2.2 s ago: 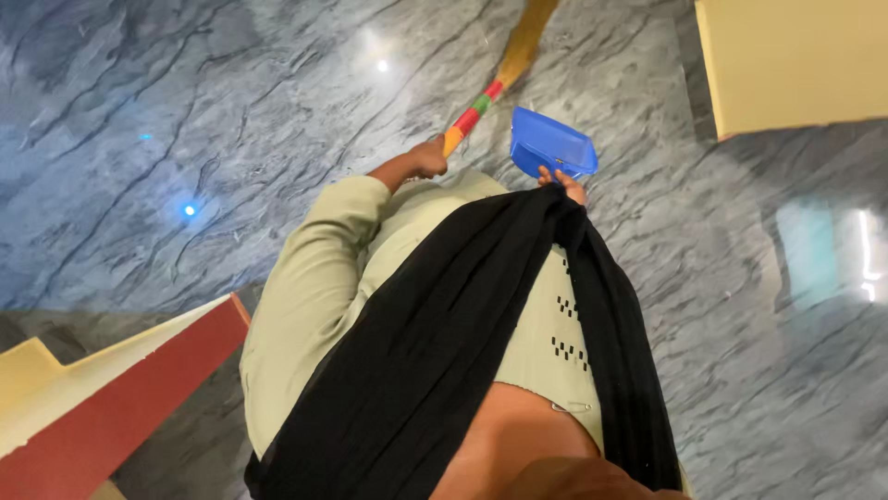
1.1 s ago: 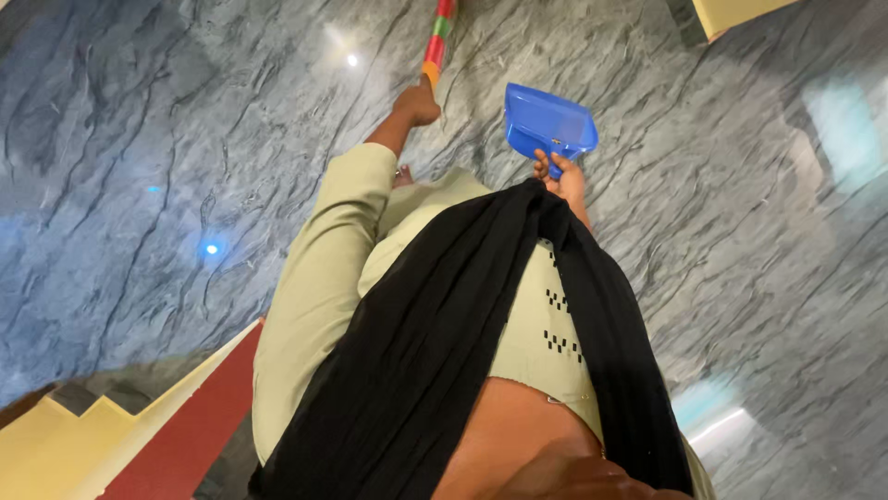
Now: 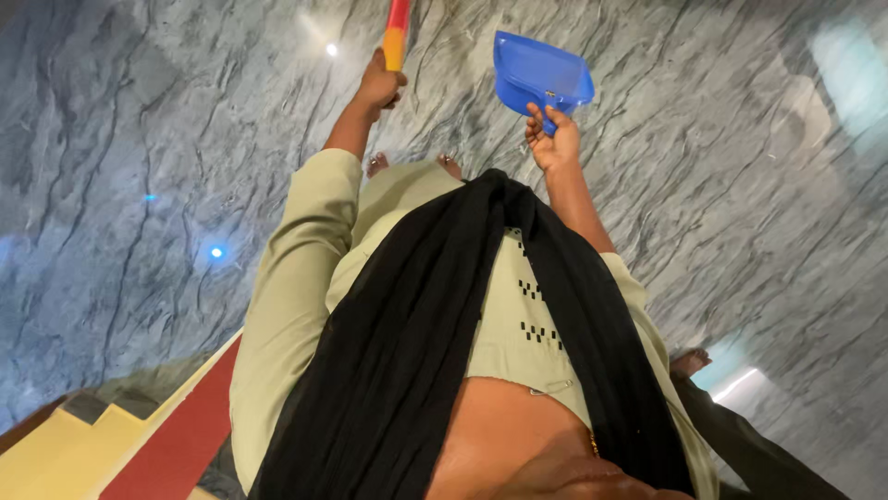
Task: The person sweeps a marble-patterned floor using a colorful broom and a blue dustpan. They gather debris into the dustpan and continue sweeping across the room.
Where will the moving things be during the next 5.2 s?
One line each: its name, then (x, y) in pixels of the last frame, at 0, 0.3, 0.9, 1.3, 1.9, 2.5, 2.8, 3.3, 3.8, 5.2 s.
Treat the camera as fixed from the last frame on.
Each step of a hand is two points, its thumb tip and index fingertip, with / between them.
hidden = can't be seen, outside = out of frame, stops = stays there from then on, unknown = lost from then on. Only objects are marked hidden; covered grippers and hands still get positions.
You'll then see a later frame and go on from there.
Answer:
broom with multicolored handle: (398, 19) (427, 34) (514, 79) (486, 36) (486, 131) (470, 114) (471, 133) (415, 44) (423, 93) (434, 126)
blue plastic dustpan: (541, 76) (565, 47) (570, 43) (556, 26) (458, 50) (420, 47) (418, 59) (387, 82) (337, 71) (377, 79)
left hand: (404, 79)/(391, 53) (444, 108)/(419, 73) (486, 116)/(487, 101) (476, 86)/(467, 59) (492, 84)/(492, 117) (469, 76)/(481, 93) (469, 97)/(482, 116) (415, 110)/(427, 120) (363, 126)/(368, 124) (369, 117)/(377, 122)
right hand: (549, 106)/(541, 104) (572, 83)/(565, 80) (584, 79)/(575, 76) (567, 63)/(559, 57) (503, 90)/(489, 94) (509, 68)/(491, 83) (475, 100)/(466, 114) (432, 124)/(431, 127) (467, 186)/(470, 190) (440, 160)/(442, 162)

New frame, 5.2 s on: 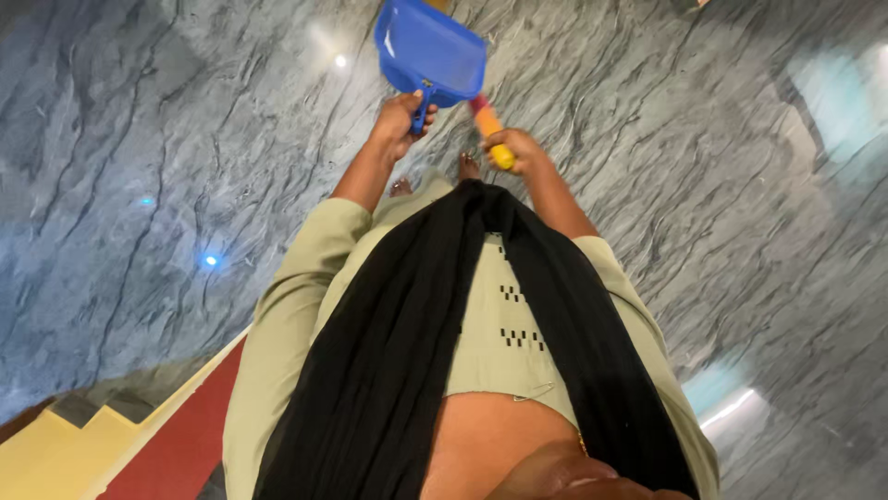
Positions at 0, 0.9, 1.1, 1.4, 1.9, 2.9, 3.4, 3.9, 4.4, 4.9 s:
broom with multicolored handle: (480, 106) (557, 7) (577, 1) (497, 10) (426, 40) outside (394, 76) outside outside (340, 36)
blue plastic dustpan: (430, 53) (412, 32) (408, 29) (399, 27) (350, 50) (346, 53) (334, 96) (364, 86) (350, 18) (252, 26)
left hand: (419, 92)/(426, 97) (407, 74)/(414, 79) (406, 64)/(412, 70) (396, 58)/(401, 61) (362, 88)/(365, 83) (372, 65)/(364, 59) (357, 109)/(354, 105) (382, 99)/(378, 96) (369, 48)/(363, 42) (278, 46)/(276, 44)
right hand: (484, 140)/(485, 143) (569, 28)/(564, 34) outside outside (448, 52)/(450, 55) (489, 47)/(488, 50) (449, 93)/(450, 95) (507, 28)/(507, 32) (479, 39)/(483, 40) (393, 42)/(397, 44)

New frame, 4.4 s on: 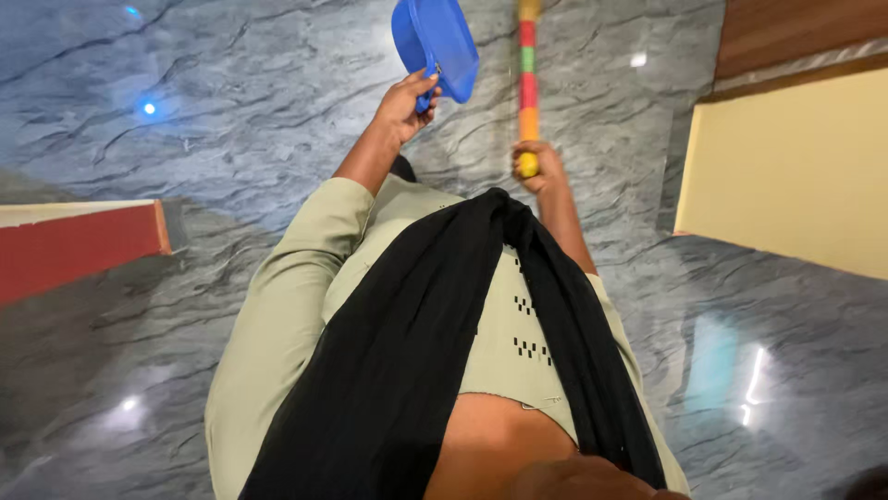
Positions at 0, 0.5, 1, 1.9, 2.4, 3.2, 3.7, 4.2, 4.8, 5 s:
broom with multicolored handle: (527, 58) (419, 50) outside (432, 4) outside outside outside outside outside outside
blue plastic dustpan: (436, 46) outside outside outside outside outside outside outside outside outside
left hand: (433, 79)/(432, 70) (363, 15)/(363, 11) outside outside outside outside outside outside outside outside
right hand: (517, 141)/(519, 144) (455, 89)/(456, 93) (520, 29)/(517, 37) (452, 44)/(451, 48) outside outside outside outside outside outside

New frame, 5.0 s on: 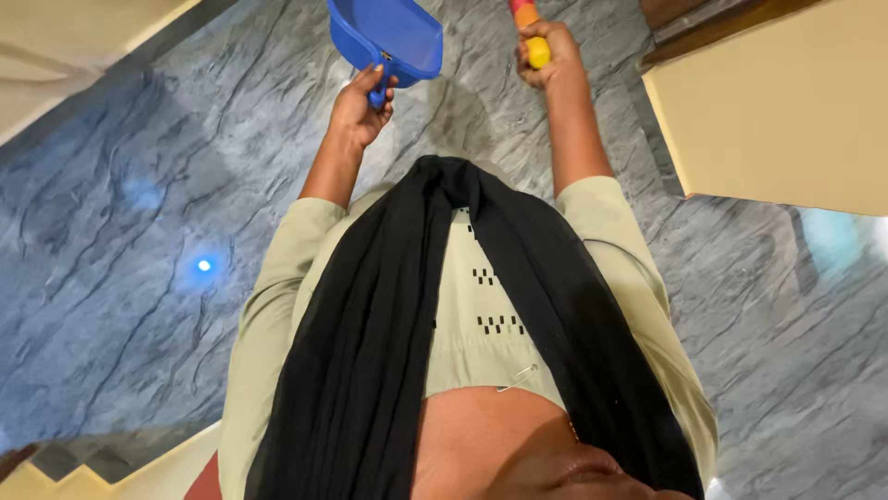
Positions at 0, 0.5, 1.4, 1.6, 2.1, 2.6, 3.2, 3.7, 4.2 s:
broom with multicolored handle: (524, 14) (528, 33) (512, 115) (482, 118) (498, 167) (490, 223) (448, 234) (482, 272) (452, 264)
blue plastic dustpan: (386, 36) (425, 28) (429, 92) (408, 104) (354, 146) (377, 182) (358, 205) (362, 205) (397, 227)
left hand: (380, 66)/(380, 61) (411, 56)/(412, 48) (413, 117)/(417, 115) (391, 130)/(395, 127) (352, 173)/(355, 169) (369, 213)/(374, 196) (349, 232)/(353, 214) (350, 236)/(356, 223) (386, 251)/(391, 238)
right hand: (523, 26)/(523, 32) (526, 64)/(524, 66) (490, 136)/(487, 138) (467, 150)/(468, 149) (487, 192)/(487, 192) (462, 241)/(463, 241) (441, 261)/(441, 262) (464, 281)/(466, 280) (441, 297)/(443, 299)

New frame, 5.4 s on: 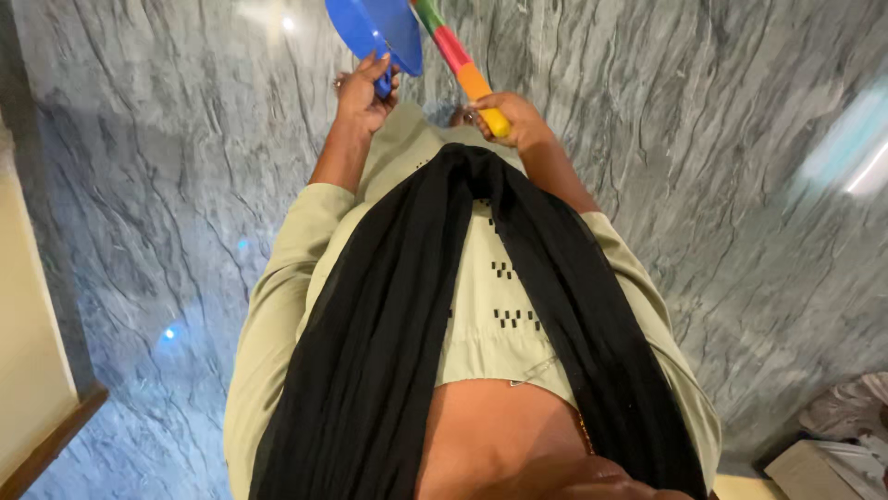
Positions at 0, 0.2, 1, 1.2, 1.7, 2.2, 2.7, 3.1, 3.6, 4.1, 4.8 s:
broom with multicolored handle: (447, 44) (492, 47) (523, 87) (499, 126) (598, 76) (544, 90) (566, 62) (561, 79) (487, 66) outside outside
blue plastic dustpan: (375, 31) (391, 41) (424, 61) (427, 66) (414, 79) (451, 78) (426, 89) (435, 83) (424, 85) (454, 35) outside
left hand: (385, 55)/(383, 46) (393, 71)/(389, 59) (424, 83)/(414, 71) (425, 85)/(418, 73) (414, 94)/(403, 82) (442, 86)/(437, 74) (419, 98)/(414, 87) (425, 88)/(422, 78) (427, 97)/(425, 89) (451, 46)/(453, 48) outside
right hand: (477, 102)/(475, 107) (507, 99)/(504, 102) (567, 179)/(571, 173) (566, 191)/(581, 180) (595, 166)/(617, 167) (565, 148)/(588, 139) (564, 78)/(572, 89) (555, 60)/(548, 65) (503, 92)/(505, 94) (591, 27)/(587, 33) outside

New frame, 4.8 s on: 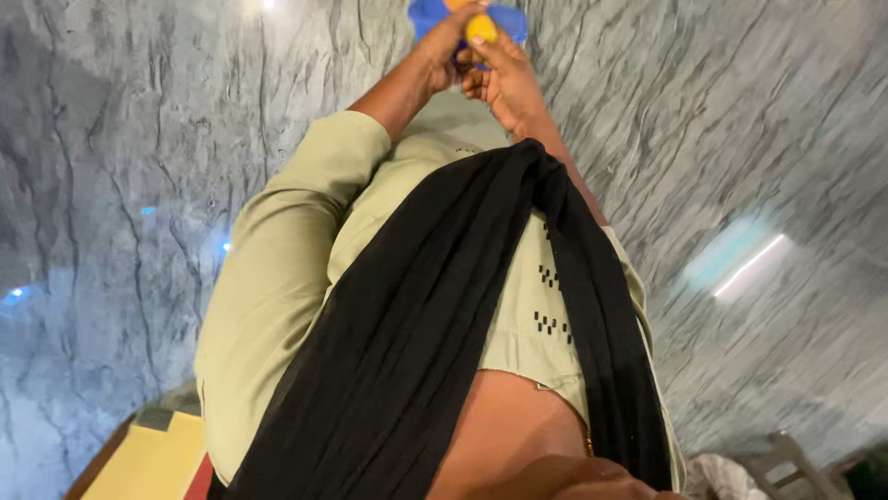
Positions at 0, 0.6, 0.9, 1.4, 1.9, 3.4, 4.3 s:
broom with multicolored handle: (477, 24) outside outside outside (394, 7) (423, 52) (483, 3)
blue plastic dustpan: (502, 22) (506, 27) outside outside outside outside outside
left hand: (475, 8)/(481, 37) (454, 5)/(471, 29) (459, 13)/(480, 35) (424, 17)/(425, 19) (419, 25)/(403, 12) (440, 44)/(425, 43) (498, 20)/(485, 5)
right hand: (483, 44)/(479, 23) (479, 19)/(466, 29) (487, 25)/(479, 27) outside outside outside outside

